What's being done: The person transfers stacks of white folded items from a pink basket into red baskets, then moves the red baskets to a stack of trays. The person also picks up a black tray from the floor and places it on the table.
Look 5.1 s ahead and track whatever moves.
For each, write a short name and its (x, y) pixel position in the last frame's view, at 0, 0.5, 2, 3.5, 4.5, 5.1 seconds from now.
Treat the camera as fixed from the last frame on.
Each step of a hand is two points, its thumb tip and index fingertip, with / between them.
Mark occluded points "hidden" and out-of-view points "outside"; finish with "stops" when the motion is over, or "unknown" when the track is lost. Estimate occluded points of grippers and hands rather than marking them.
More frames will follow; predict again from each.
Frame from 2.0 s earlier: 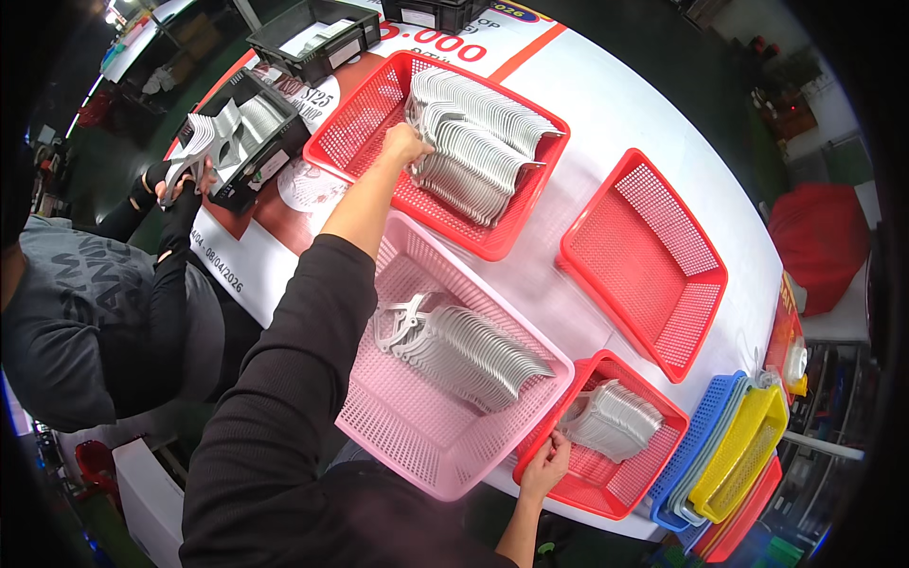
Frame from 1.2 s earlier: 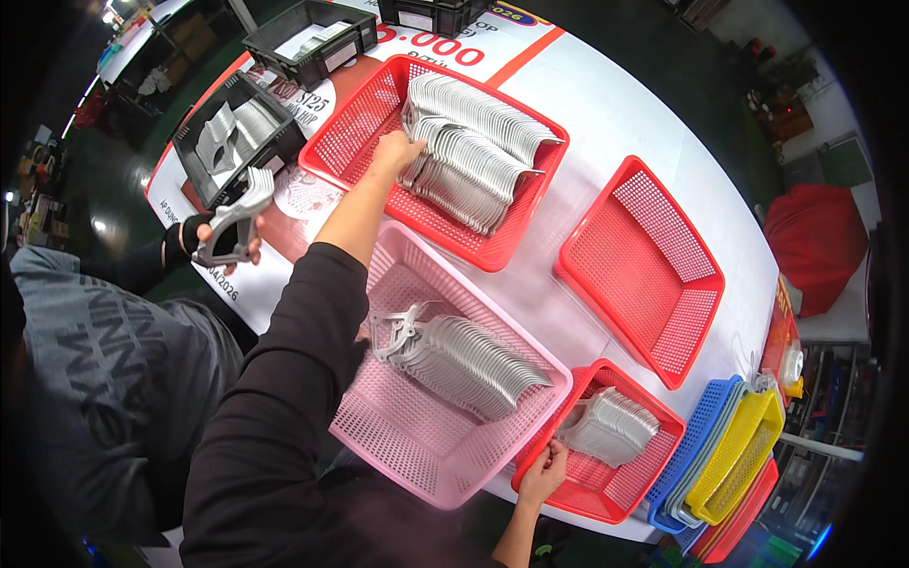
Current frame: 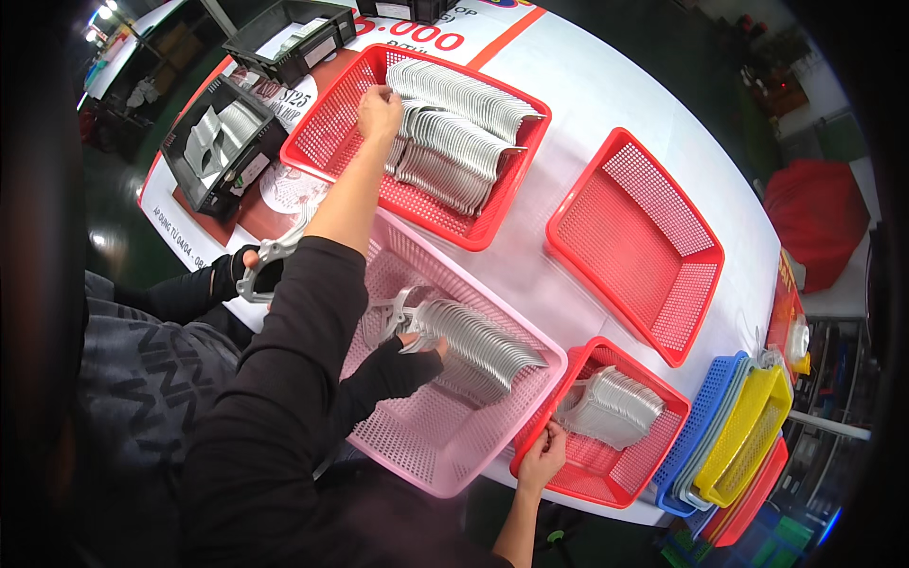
small bunch of curved white-silver pieces: (403, 135) (389, 167) (389, 167) hidden hidden hidden
left hand: (399, 94)/(386, 90) (618, 172)/(634, 161) (468, 493)/(478, 497) (419, 114)/(409, 96) (413, 115)/(411, 98) (396, 124)/(393, 102)
right hand: (544, 431)/(545, 423) (544, 429)/(552, 417) (561, 457)/(559, 453) (449, 112)/(452, 105) (452, 116)/(447, 110) (548, 225)/(543, 210)

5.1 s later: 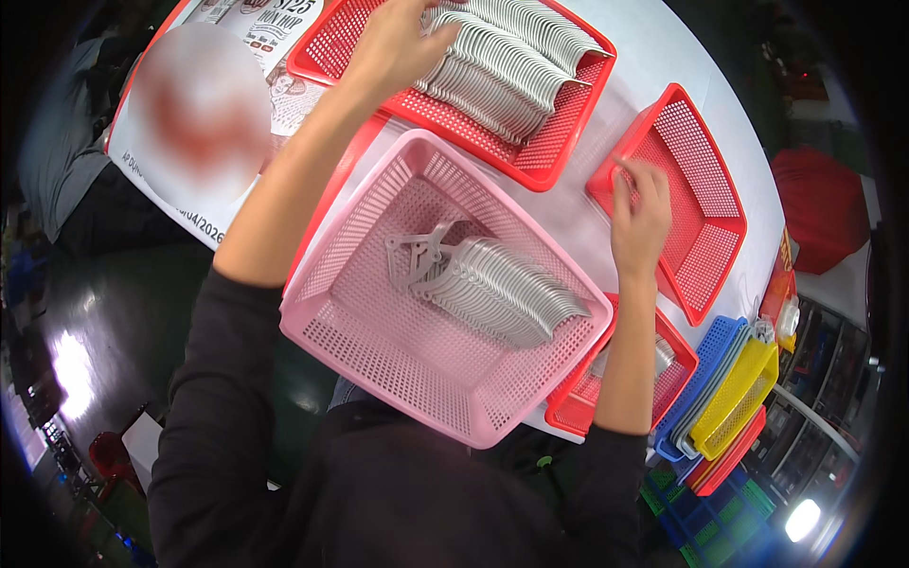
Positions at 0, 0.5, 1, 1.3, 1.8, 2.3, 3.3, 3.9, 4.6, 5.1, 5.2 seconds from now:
bunch of curved white-silver pieces: (452, 270) (447, 255) (449, 249) (466, 256) (468, 252) (440, 77) (426, 37) (419, 43) (431, 57) hidden hidden
left hand: (453, 33)/(448, 8) (414, 250)/(410, 228) (430, 252)/(425, 234) (456, 264)/(450, 245) (464, 277)/(453, 258) (440, 140)/(435, 122) (416, 54)/(403, 45) (398, 61)/(389, 49) (446, 269)/(433, 254) (467, 279)/(459, 258) (472, 281)/(464, 260)
right hand: (621, 178)/(618, 161) (528, 365)/(526, 356) (522, 360)/(517, 358) (521, 360)/(517, 357) (520, 359)/(517, 357) (519, 365)/(516, 361) (522, 372)/(519, 360) (523, 369)/(519, 360) (515, 361)/(513, 361) stops

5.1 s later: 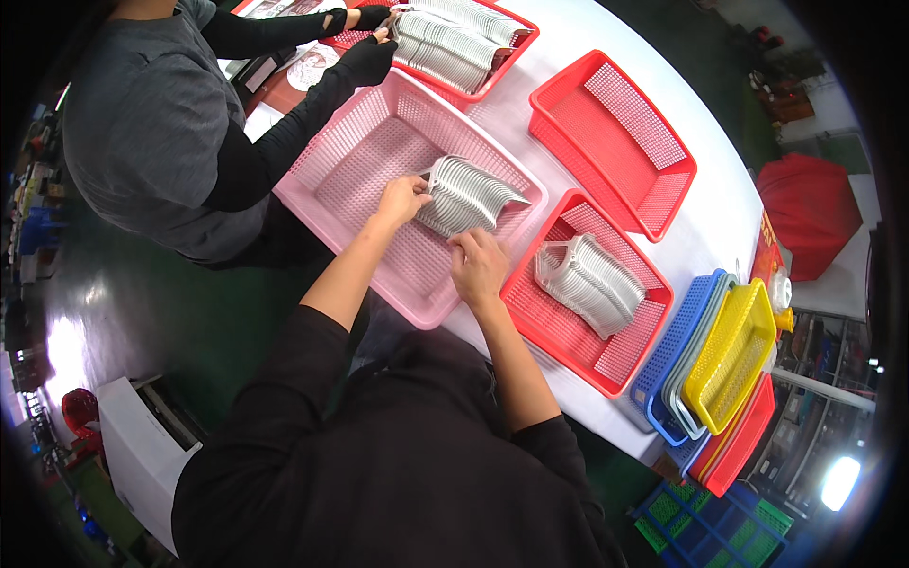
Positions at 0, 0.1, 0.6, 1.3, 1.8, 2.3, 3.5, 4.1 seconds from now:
thick stack of curved white-silver pieces: (466, 197) (466, 198) (474, 200) (478, 197) (484, 196) (487, 195) (481, 186) (481, 186)
left hand: (429, 199)/(424, 185) (433, 202)/(428, 188) (448, 209)/(449, 196) (458, 216)/(466, 214) (460, 213)/(470, 209) (459, 218)/(463, 211) (405, 222)/(406, 207) (389, 236)/(390, 231)
right hand: (458, 247)/(455, 244) (459, 248)/(456, 247) (475, 216)/(508, 205) (494, 209)/(492, 211) (498, 205)/(498, 208) (498, 214)/(519, 213) (457, 253)/(450, 247) (458, 250)/(450, 247)

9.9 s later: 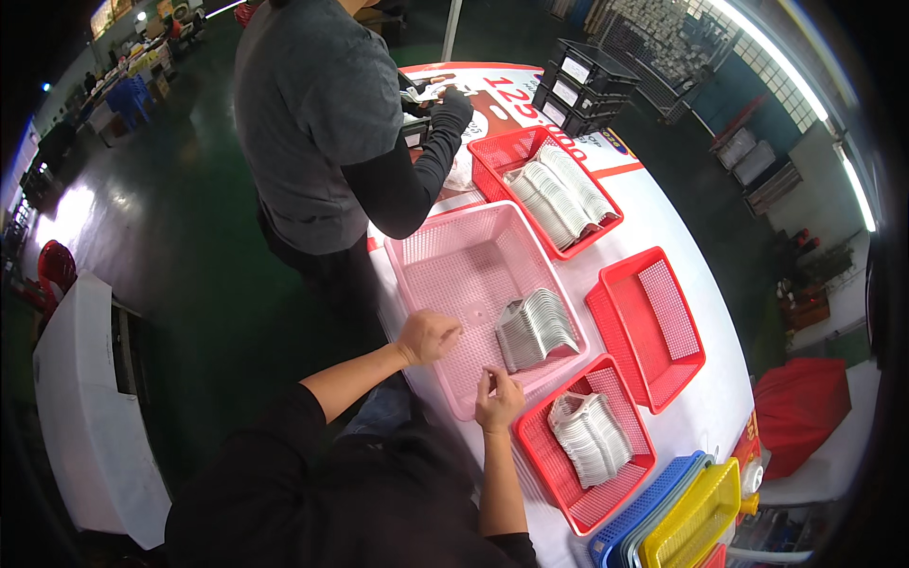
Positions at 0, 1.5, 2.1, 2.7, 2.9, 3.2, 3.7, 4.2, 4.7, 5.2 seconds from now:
left hand: (457, 332)/(455, 332) (457, 332)/(455, 330) (454, 330)/(453, 331) (455, 330)/(452, 330) (454, 329)/(451, 330) (453, 332)/(452, 330) (510, 328)/(506, 311) (501, 323)/(505, 305) (563, 412)/(572, 403) (567, 425)/(559, 413)
right hand: (486, 374)/(487, 370) (483, 375)/(486, 369) (483, 374)/(486, 370) (483, 374)/(485, 370) (482, 375)/(485, 371) (482, 374)/(484, 370) (481, 377)/(484, 373) (479, 379)/(481, 372) (545, 450)/(549, 445) (546, 461)/(551, 455)

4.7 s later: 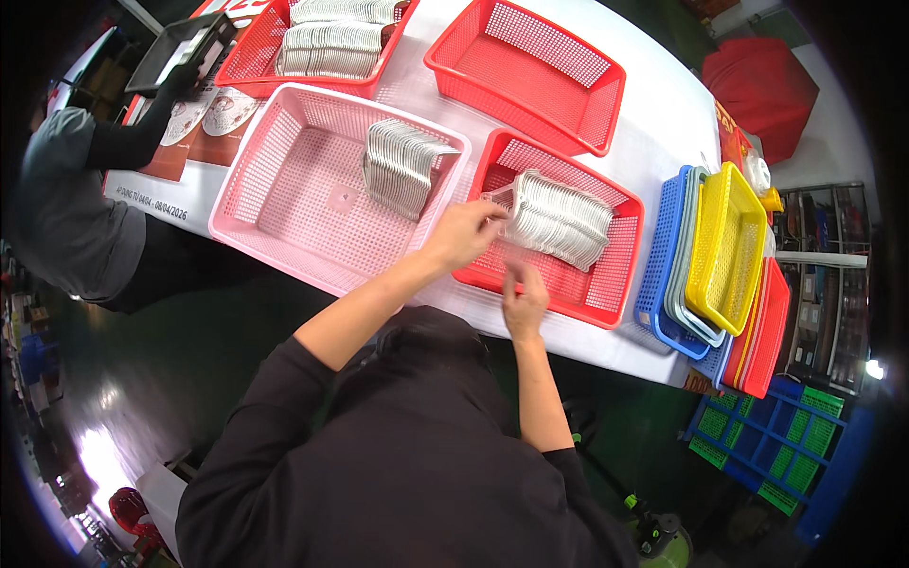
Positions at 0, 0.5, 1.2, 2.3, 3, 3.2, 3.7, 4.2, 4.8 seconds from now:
bunch of curved white-silver pieces: (523, 207) (518, 206) (526, 213) (347, 141) (373, 152) (380, 153) (377, 156) (374, 153) (366, 155)
left hand: (494, 222)/(497, 206) (521, 222)/(506, 215) (528, 233)/(516, 235) (350, 174)/(350, 166) (367, 178)/(365, 168) (374, 184)/(373, 174) (381, 188)/(368, 162) (377, 186)/(352, 143) (355, 132)/(348, 126)
right hand: (508, 271)/(507, 264) (521, 278)/(521, 269) (524, 282)/(522, 272) (534, 279)/(530, 271) (542, 282)/(537, 276) (542, 282)/(537, 276) (543, 280)/(538, 274) (540, 280)/(536, 274) (529, 277)/(526, 272)

